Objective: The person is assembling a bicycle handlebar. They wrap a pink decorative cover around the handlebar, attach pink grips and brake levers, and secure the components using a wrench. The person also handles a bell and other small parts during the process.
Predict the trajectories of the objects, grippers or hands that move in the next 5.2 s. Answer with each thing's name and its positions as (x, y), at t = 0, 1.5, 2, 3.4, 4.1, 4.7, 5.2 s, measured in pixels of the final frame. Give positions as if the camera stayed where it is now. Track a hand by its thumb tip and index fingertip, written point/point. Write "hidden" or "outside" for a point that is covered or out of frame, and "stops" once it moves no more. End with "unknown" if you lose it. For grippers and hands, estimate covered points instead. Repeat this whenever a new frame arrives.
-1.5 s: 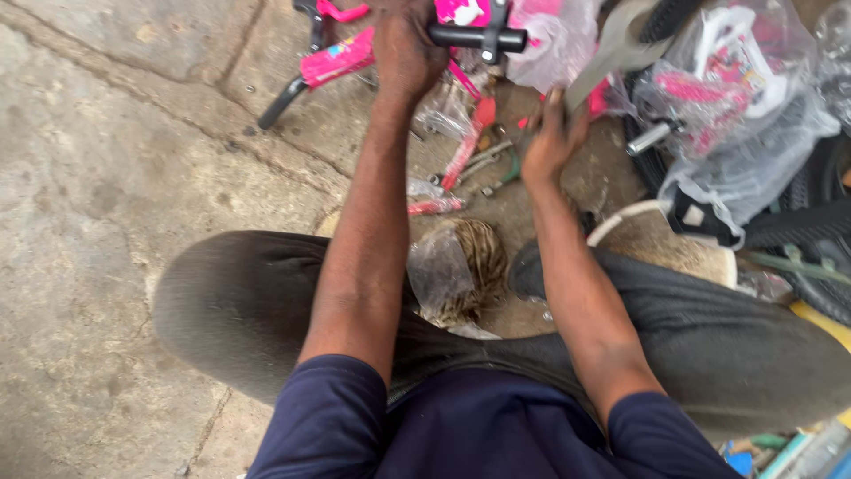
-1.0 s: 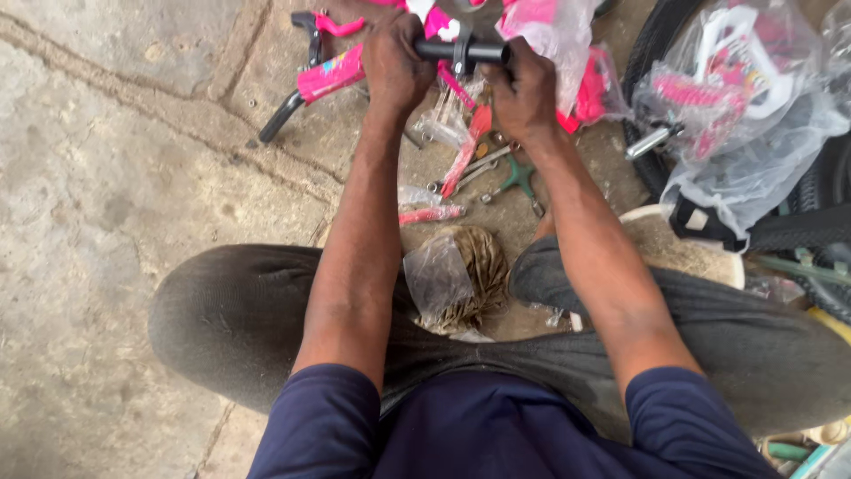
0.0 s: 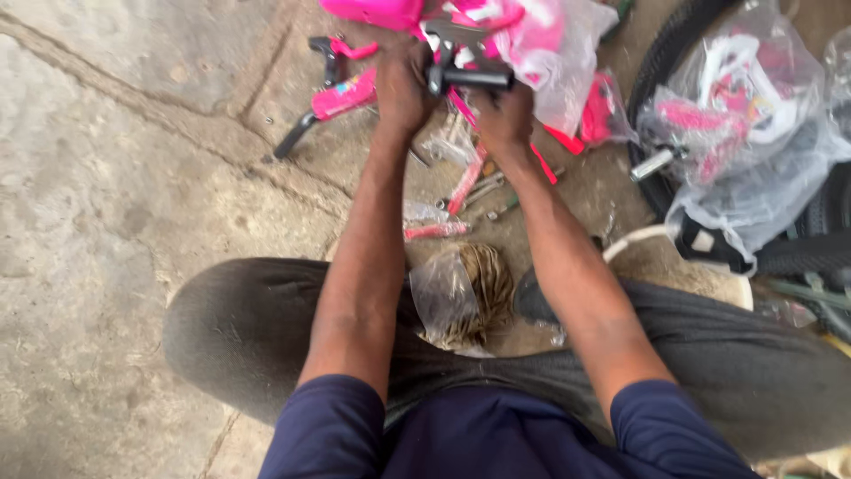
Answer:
handlebar with pink padded cover: (348, 96) (349, 88) (349, 86) (389, 156) (394, 159) (386, 154) (376, 160)
large silver open-ended wrench: (479, 48) (463, 206) (463, 206) (463, 206) (459, 198) (534, 157) (531, 163)
pink ribbed grip: (541, 162) (566, 58) (546, 90) (539, 132) (543, 106) (520, 72) (505, 74)
pink and black brake lever: (440, 61) (449, 30) (454, 36) (487, 95) (487, 78) (465, 58) (453, 59)
left hand: (449, 61)/(430, 64) (448, 58)/(432, 60) (454, 55)/(439, 63) (481, 138)/(476, 132) (486, 121)/(474, 117) (466, 103)/(464, 96) (454, 104)/(454, 94)
right hand: (472, 88)/(472, 72) (567, 64)/(615, 30) (533, 111)/(537, 70) (528, 153)/(527, 121) (476, 218)/(476, 202) (523, 158)/(538, 144) (585, 99)/(584, 99)

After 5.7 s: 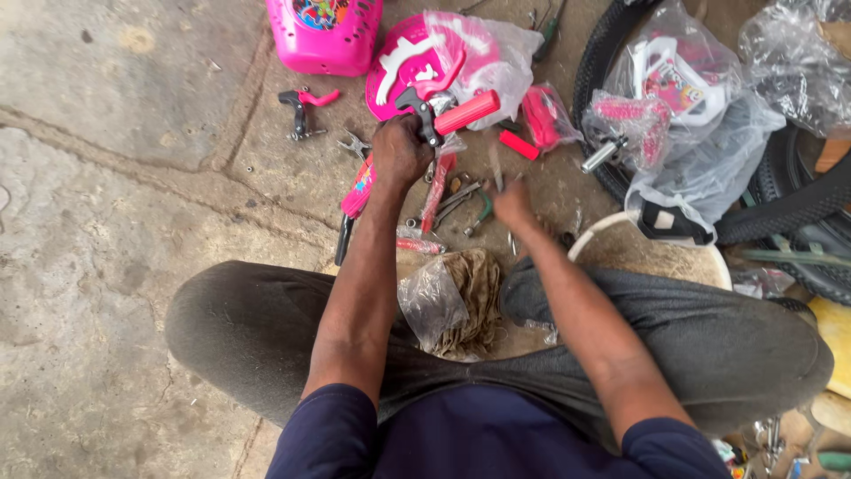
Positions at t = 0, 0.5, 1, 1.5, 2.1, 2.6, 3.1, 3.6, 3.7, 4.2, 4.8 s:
handlebar with pink padded cover: (360, 189) (395, 231) (419, 231) (369, 245) (361, 224) (366, 212) (302, 209) (299, 186) (306, 182) (347, 204) (346, 197)
large silver open-ended wrench: (500, 184) (484, 199) (466, 216) (445, 236) stops
pink ribbed grip: (467, 113) (410, 71) (400, 110) (343, 124) (337, 110) (337, 111) (211, 163) (231, 124) (240, 115) (272, 162) (272, 164)
pink and black brake lever: (419, 104) (359, 102) (373, 143) (317, 157) (309, 136) (312, 122) (206, 192) (216, 150) (224, 140) (268, 189) (267, 188)
pink and black brake lever: (299, 102) (299, 102) (299, 102) (299, 102) (299, 102) (299, 102) (299, 102) (326, 117) (367, 135) (480, 144) (447, 147)
left hand: (428, 135)/(418, 133) (417, 116)/(397, 131) (378, 159)/(346, 146) (352, 170)/(317, 163) (431, 235)/(422, 187) (481, 289)/(452, 292) (400, 167)/(398, 192) (399, 166)/(393, 189) (406, 166)/(399, 188) (454, 181)/(435, 187) (449, 186)/(438, 172)
right hand: (484, 181)/(490, 179) (394, 212)/(383, 190) (399, 225)/(408, 203) (363, 263)/(378, 210) (363, 244)/(366, 208) (420, 178)/(418, 176) (344, 161)/(342, 138) (340, 144)/(343, 132) (379, 155)/(382, 146) (493, 167)/(480, 156) (479, 158)/(462, 145)

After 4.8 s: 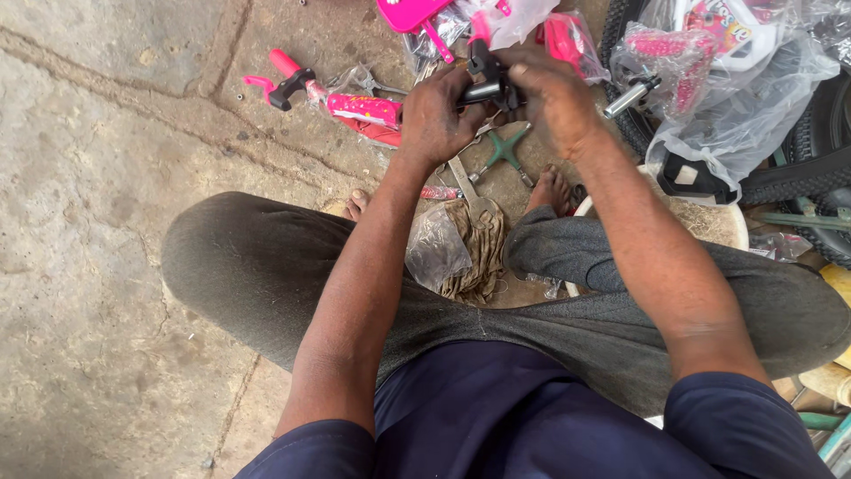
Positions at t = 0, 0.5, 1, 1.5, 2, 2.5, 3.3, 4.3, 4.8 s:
handlebar with pink padded cover: (364, 112) (370, 105) (378, 99) (385, 93) (377, 101) (371, 102) (374, 118) (357, 125) (349, 131)
large silver open-ended wrench: (461, 177) (461, 177) (461, 177) (461, 177) (461, 177) (459, 164) (555, 116) (528, 71) (524, 54)
pink ribbed grip: (285, 64) (290, 46) (296, 29) (313, 17) (297, 47) (296, 57) (282, 121) (279, 116) (272, 125)
pink and black brake lever: (278, 92) (284, 78) (291, 63) (307, 51) (290, 77) (289, 84) (292, 145) (283, 143) (279, 151)
pink and black brake lever: (484, 59) (481, 42) (508, 18) (492, 77) (494, 45) (491, 43) (483, 28) (443, 59) (420, 69)
left hand: (479, 108)/(468, 91) (482, 112)/(475, 93) (481, 106)/(477, 99) (496, 120)/(478, 101) (476, 99)/(473, 70) (470, 96)/(466, 69) (487, 58)/(461, 21) (360, 56)/(411, 40) (351, 57)/(399, 44)
right hand: (517, 77)/(499, 61) (498, 77)/(494, 47) (504, 74)/(500, 75) (494, 120)/(486, 100) (532, 97)/(527, 92) (469, 208)/(475, 184) (521, 152)/(516, 145) (502, 118)/(504, 67) (496, 113)/(499, 92)

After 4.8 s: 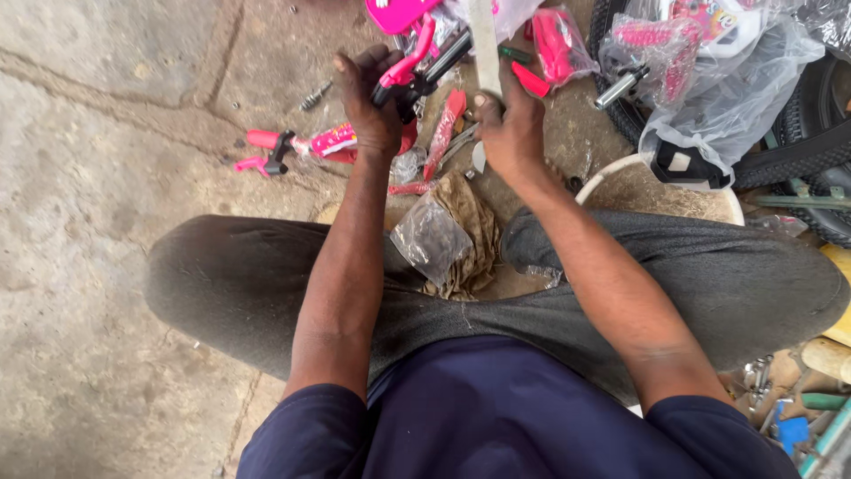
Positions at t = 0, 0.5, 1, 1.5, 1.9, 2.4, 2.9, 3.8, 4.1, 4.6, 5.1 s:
handlebar with pink padded cover: (338, 140) (337, 145) (343, 143) (381, 78) (380, 73) (384, 71) (387, 66) (388, 65) (380, 67) (389, 63) (388, 48)
large silver open-ended wrench: (485, 60) (530, 88) (459, 148) stops
pink ribbed grip: (263, 138) (269, 139) (274, 155) (302, 14) (332, 14) hidden hidden hidden hidden hidden hidden
pink ribbed grip: (531, 80) (531, 80) (531, 80) (525, 87) (568, 63) (565, 75) (537, 93) (493, 91) (496, 96) (492, 90) (479, 84)
pink and black brake lever: (271, 164) (276, 163) (285, 177) (293, 40) (314, 30) (314, 26) (319, 21) (316, 17) (316, 22) (322, 13) outside
pink and black brake lever: (399, 77) (412, 70) (422, 80) (476, 110) (457, 115) (471, 122) (465, 127) (471, 128) (459, 103) (457, 120) (446, 114)
left hand: (334, 69)/(381, 53) (432, 95)/(417, 65) (426, 87)/(407, 66) (483, 118)/(471, 92) (457, 116)/(466, 78) (465, 123)/(469, 79) (467, 129)/(463, 74) (471, 129)/(467, 77) (466, 111)/(470, 82) (454, 117)/(466, 72) (453, 108)/(453, 67)
right hand: (479, 114)/(481, 94) (509, 113)/(512, 96) (514, 108)/(525, 87) (521, 103)/(534, 78) (569, 69)/(579, 47) (560, 91)/(563, 67) (536, 126)/(527, 96) (483, 122)/(492, 98) (490, 121)/(493, 97) (490, 123)/(497, 94) (474, 123)/(488, 93)

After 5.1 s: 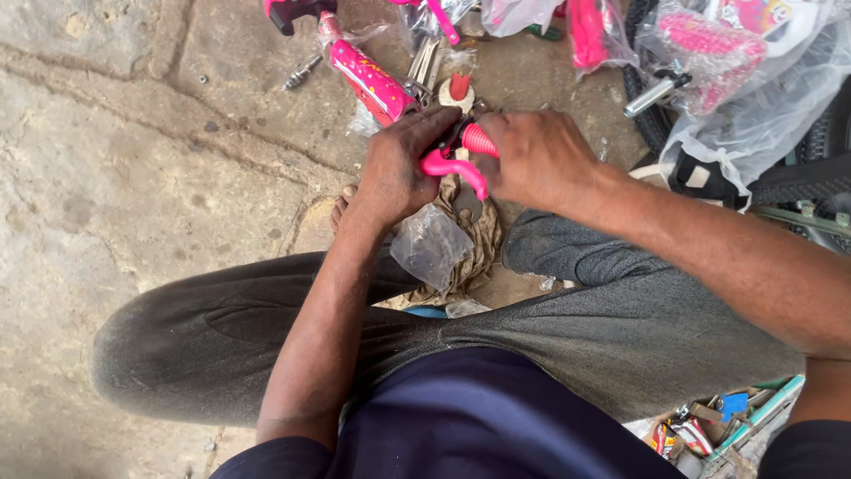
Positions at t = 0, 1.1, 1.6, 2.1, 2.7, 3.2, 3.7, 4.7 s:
handlebar with pink padded cover: (370, 81) (397, 127) (433, 120) (377, 101) (354, 77) (244, 68) (379, 78) (412, 205)
pink ribbed grip: (484, 141) (402, 227) (375, 238) (344, 230) (352, 230) (327, 211) (249, 196) (251, 181)
pink and black brake lever: (282, 11) hidden (484, 47) hidden hidden hidden (495, 7) (484, 223)
pink and black brake lever: (441, 164) (364, 232) (386, 221) (335, 249) (337, 243) (321, 230) (237, 181) (281, 217)
clear bag of pink parts: (592, 33) (592, 33) (592, 33) (592, 33) (592, 33) (592, 33) (592, 33) (575, 34)
clear plastic wrapper strip: hidden hidden hidden (518, 132) (551, 139) (583, 154) stops
left hand: (451, 155)/(452, 108) (405, 194)/(386, 169) (392, 181)/(388, 162) (386, 158)/(382, 141) (372, 137)/(360, 109) (302, 120)/(292, 93) (319, 125)/(318, 95) (396, 168)/(402, 138)
right hand: (474, 167)/(493, 129) (411, 318)/(418, 248) (494, 185)/(502, 165) (509, 114)/(533, 44) (613, 39)/(603, 36) (562, 106)/(571, 64) (671, 33)/(668, 29) (577, 86)/(598, 46)

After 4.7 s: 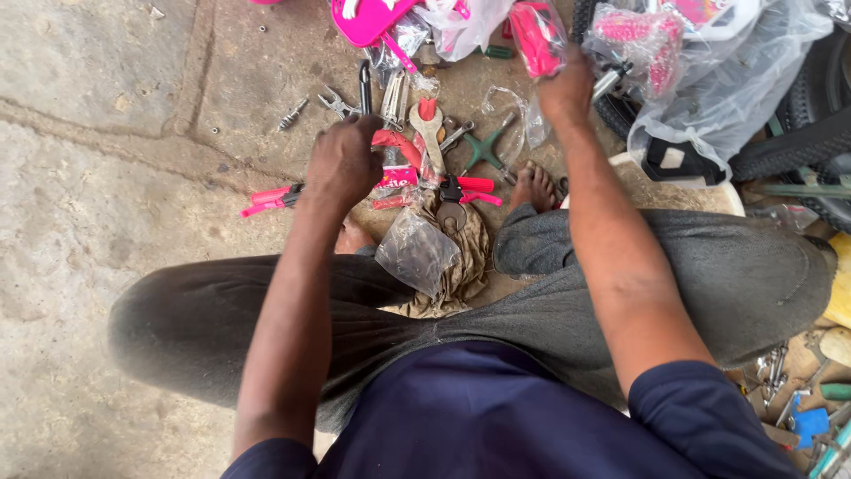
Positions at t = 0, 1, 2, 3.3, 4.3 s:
handlebar with pink padded cover: (388, 177) (401, 207) stops
clear bag of pink parts: (539, 40) (312, 81) (234, 119) (406, 113) (441, 110)
left hand: (376, 151)/(379, 125) (335, 68)/(355, 44) (277, 71)/(272, 57) (412, 85)/(405, 75) (443, 119)/(425, 91)
right hand: (544, 80)/(558, 44) (403, 107)/(393, 57) (340, 134)/(320, 86) (445, 146)/(444, 135) (476, 127)/(478, 110)

